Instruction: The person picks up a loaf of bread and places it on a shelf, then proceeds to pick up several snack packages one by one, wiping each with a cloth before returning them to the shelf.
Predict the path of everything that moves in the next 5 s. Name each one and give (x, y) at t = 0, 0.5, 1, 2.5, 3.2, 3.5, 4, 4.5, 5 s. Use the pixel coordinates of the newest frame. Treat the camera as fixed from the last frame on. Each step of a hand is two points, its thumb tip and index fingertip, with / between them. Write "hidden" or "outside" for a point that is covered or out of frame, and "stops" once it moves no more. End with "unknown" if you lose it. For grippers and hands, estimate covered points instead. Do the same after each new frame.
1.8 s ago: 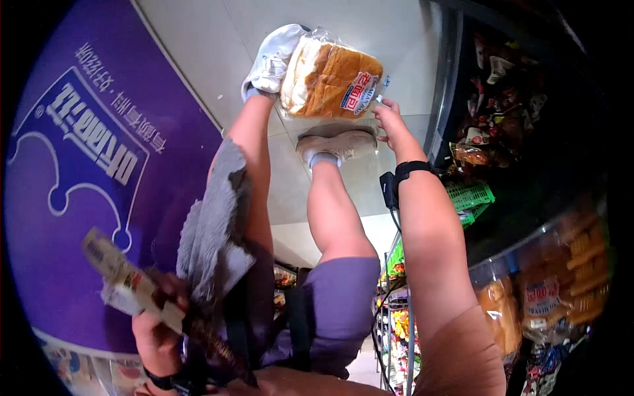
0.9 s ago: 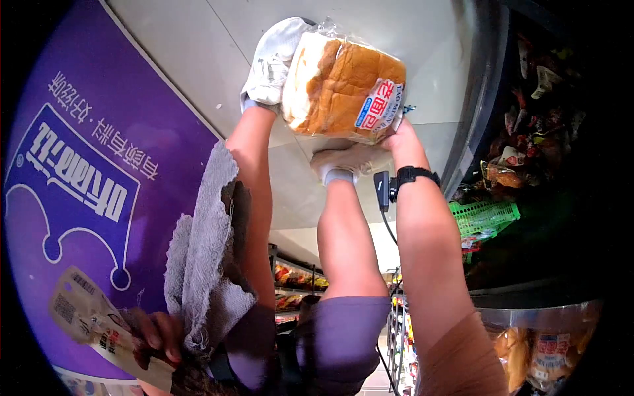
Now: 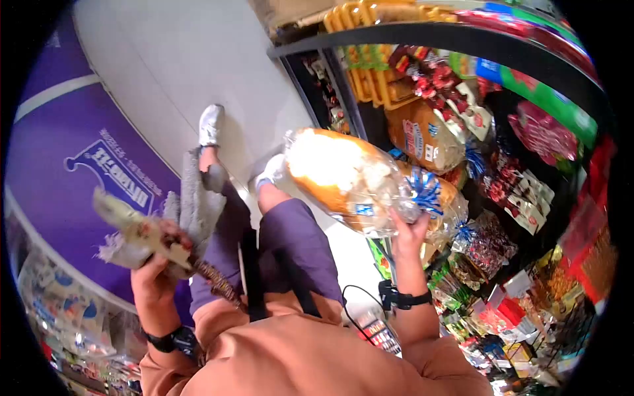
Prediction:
bagged loaf of bread: (352, 181) (414, 149) (433, 169) (441, 168) stops
gray cloth: (183, 213) (175, 389) outside outside (479, 355) (484, 345) (480, 389) hidden (473, 348)
cream and dark red snack packet: (168, 247) outside outside hidden (489, 342) (474, 338) (505, 361) (558, 368) (508, 324)
left hand: (162, 252)/(166, 225) outside/(139, 383) outside unknown
right hand: (390, 209)/(414, 187) (439, 160)/(464, 160) (441, 191)/(473, 196) (359, 222)/(360, 203) (461, 362)/(475, 345) (450, 349)/(459, 333) (469, 371)/(481, 356) (501, 379)/(535, 357) (471, 373)/(491, 355)

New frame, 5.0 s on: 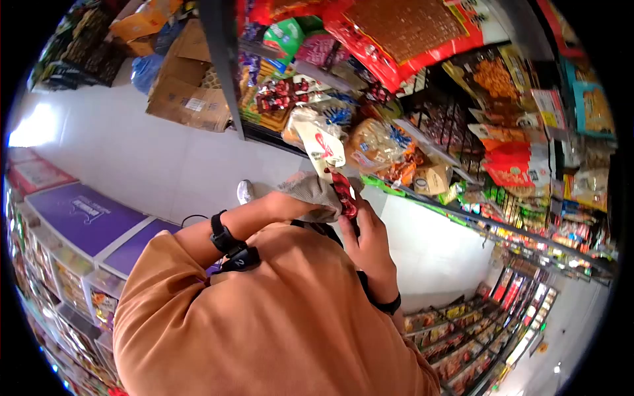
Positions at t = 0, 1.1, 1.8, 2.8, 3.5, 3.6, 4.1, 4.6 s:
gray cloth: (312, 195) (431, 262) (436, 225) (324, 161) (414, 248) (420, 250) (401, 252) (363, 228)
cream and dark red snack packet: (330, 166) (480, 278) (466, 253) (358, 150) (459, 268) (461, 269) (461, 250) (395, 224)
left hand: (328, 201)/(336, 184) (433, 265)/(442, 256) (449, 198)/(453, 192) (344, 166)/(359, 157) (417, 263)/(425, 253) (423, 266)/(430, 252) (419, 251)/(404, 242) (354, 224)/(372, 208)
right hand: (343, 214)/(350, 192) (488, 277)/(486, 270) (475, 288)/(487, 270) (385, 215)/(418, 198) (483, 270)/(482, 250) (487, 268)/(486, 250) (494, 256)/(491, 239) (415, 240)/(430, 224)

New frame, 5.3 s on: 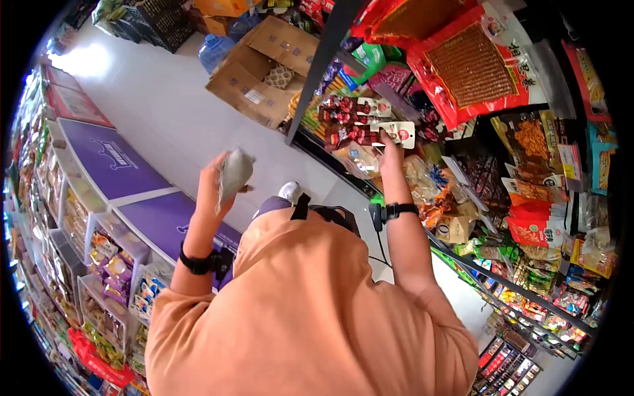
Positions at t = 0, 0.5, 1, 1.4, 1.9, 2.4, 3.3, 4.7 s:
gray cloth: (235, 173) (201, 204) (211, 170) (242, 161) (309, 171) (337, 213) (392, 185) (457, 250)
cream and dark red snack packet: (369, 136) (347, 113) (349, 116) (354, 114) stops
cream and dark red snack packet: hidden hidden hidden hidden hidden (444, 135) (437, 191) (480, 281)
left hand: (240, 170)/(243, 157) (203, 192)/(201, 182) (217, 169)/(218, 158) (249, 155)/(256, 148) (316, 179)/(322, 164) (342, 219)/(344, 202) (391, 180)/(393, 174) (460, 281)/(455, 266)
right hand: (383, 129)/(383, 129) (357, 110)/(358, 105) (368, 110)/(366, 110) (364, 107)/(365, 107) (443, 134)/(453, 141) (453, 134)/(451, 136) (443, 195)/(449, 188) (500, 280)/(495, 268)

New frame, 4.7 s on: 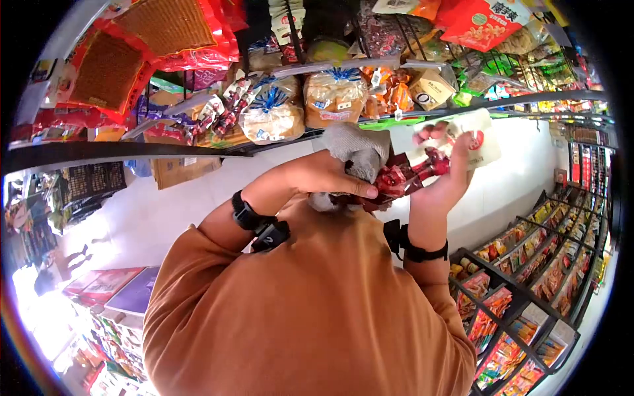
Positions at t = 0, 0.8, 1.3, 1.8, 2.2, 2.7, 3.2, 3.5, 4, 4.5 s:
gray cloth: (352, 158) (263, 160) (306, 194) (415, 189) (422, 187) (400, 210) (345, 208) (271, 194) (274, 170) (376, 158)
cream and dark red snack packet: (431, 163) (345, 161) (419, 136) (472, 214) (493, 169) (462, 157) (414, 123) (313, 164) (340, 194) (422, 197)
left hand: (381, 197)/(381, 171) (265, 189)/(271, 139) (306, 202)/(295, 164) (430, 179)/(419, 152) (435, 186)/(436, 169) (408, 206)/(410, 196) (339, 210)/(341, 193) (281, 201)/(272, 180) (300, 155)/(293, 140) (395, 167)/(403, 160)
right hand: (467, 134)/(449, 122) (371, 156)/(359, 128) (481, 113)/(449, 84) (485, 244)/(481, 227) (527, 163)/(517, 143) (486, 127)/(469, 118) (410, 158)/(396, 137) (352, 198)/(343, 174) (364, 226)/(352, 210) (442, 215)/(435, 198)

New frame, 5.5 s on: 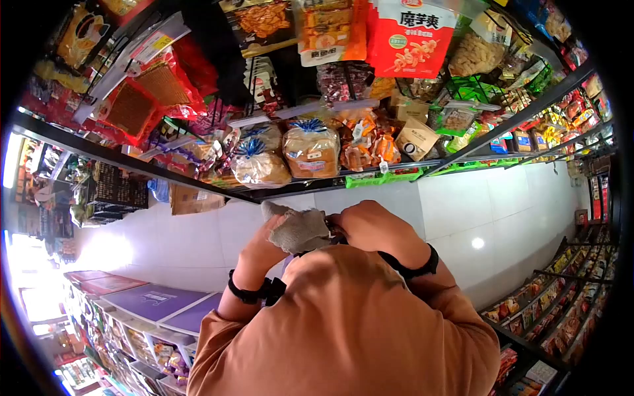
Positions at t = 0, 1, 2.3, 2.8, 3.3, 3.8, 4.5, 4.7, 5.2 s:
gray cloth: (297, 228) (190, 241) (168, 222) (163, 222) (168, 258) (180, 281) (175, 219) (188, 224) (171, 248)
cream and dark red snack packet: (335, 228) (204, 228) (182, 216) (245, 194) (233, 148) (221, 157) stops
left hand: (299, 232)/(302, 221) (187, 231)/(188, 220) (167, 213)/(167, 203) (165, 213)/(165, 207) (165, 250)/(163, 249) (169, 276)/(171, 277) (164, 228)/(167, 219) (168, 232)/(171, 225) (156, 249)/(166, 241)
right hand: (343, 228)/(338, 222) (206, 229)/(208, 228) (191, 231)/(192, 222) (244, 203)/(247, 202) (240, 139)/(237, 139) (235, 118)/(245, 114) (259, 96)/(269, 94) (253, 95)/(264, 98) (248, 98)/(265, 83)

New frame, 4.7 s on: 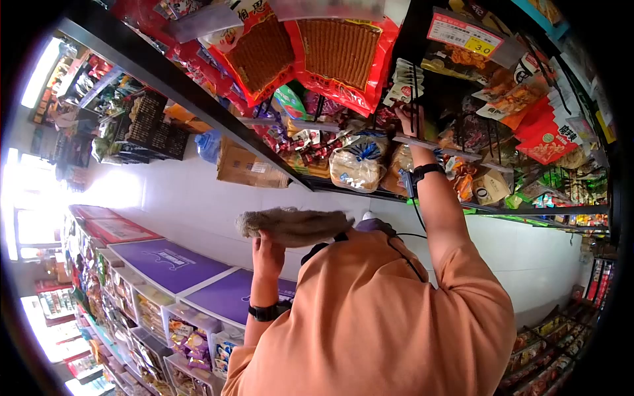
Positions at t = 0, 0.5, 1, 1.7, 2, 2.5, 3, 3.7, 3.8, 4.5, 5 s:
gray cloth: (292, 226) (258, 247) (265, 246) (301, 226) (338, 230) (404, 255) (444, 285) (458, 279) (462, 264) (501, 278) (485, 283)
cream and dark red snack packet: hidden (401, 101) (403, 146) (385, 214) (404, 249) (439, 257) (478, 265) (494, 270) (499, 264) (509, 288) hidden
left hand: (267, 232)/(263, 218) (240, 246)/(250, 236) (252, 241)/(257, 233) (292, 221)/(300, 214) (322, 227)/(337, 221) (403, 255)/(423, 249) (462, 286)/(466, 267) (486, 274)/(484, 251) (481, 257)/(476, 238) (500, 269)/(512, 253) (482, 276)/(492, 263)
right hand: (398, 103)/(407, 110) (387, 101)/(407, 93) (393, 134)/(406, 127) (385, 227)/(398, 216) (405, 262)/(410, 248) (448, 270)/(458, 246) (472, 283)/(487, 267) (478, 285)/(508, 266) (489, 280)/(525, 253) (506, 291)/(520, 276) (495, 285)/(504, 273)

